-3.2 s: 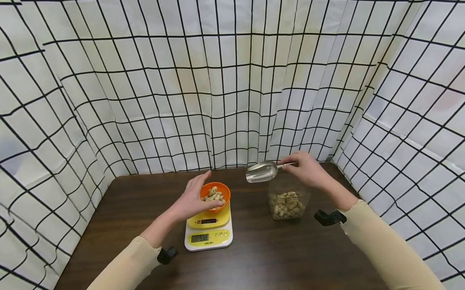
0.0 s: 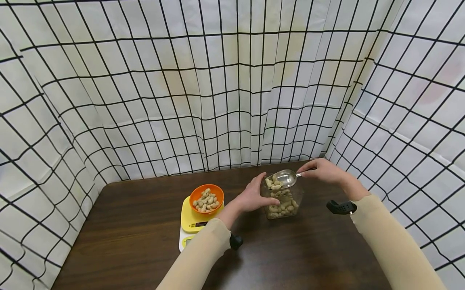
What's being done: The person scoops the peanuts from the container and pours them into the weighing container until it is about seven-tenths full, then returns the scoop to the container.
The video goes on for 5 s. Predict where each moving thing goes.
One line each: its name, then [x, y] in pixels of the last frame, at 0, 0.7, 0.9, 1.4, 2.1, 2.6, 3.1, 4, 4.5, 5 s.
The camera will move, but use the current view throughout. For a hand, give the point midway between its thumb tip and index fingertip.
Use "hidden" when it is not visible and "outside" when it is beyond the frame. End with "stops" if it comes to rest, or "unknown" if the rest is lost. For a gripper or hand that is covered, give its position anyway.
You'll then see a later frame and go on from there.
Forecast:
metal scoop: [286, 178] [288, 181] [288, 181] [290, 177] [291, 174] [282, 170] [269, 171] [237, 179] [227, 183] [229, 182]
scoopful of peanuts: [274, 184] [276, 186] [276, 186] [277, 181] [278, 178] [269, 172] [259, 174] [228, 184] [217, 189] hidden
right hand: [290, 173] [293, 177] [293, 177] [295, 173] [297, 170] [289, 168] [276, 169] [244, 176] [232, 179] [235, 175]

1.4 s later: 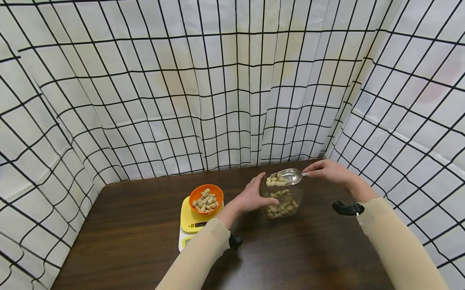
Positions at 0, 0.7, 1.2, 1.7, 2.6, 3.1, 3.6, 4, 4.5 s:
metal scoop: [289, 176] [290, 174] [281, 170] [268, 171] [236, 179] [227, 183] [229, 182] [232, 181] [264, 168]
scoopful of peanuts: [276, 180] [277, 178] [268, 171] [258, 174] [227, 184] [216, 190] hidden hidden hidden
left hand: [262, 185] [260, 183] [234, 176] [200, 180] [189, 199] stops
right hand: [295, 173] [296, 170] [289, 168] [275, 169] [243, 176] [232, 179] [234, 175] [238, 174] [271, 162]

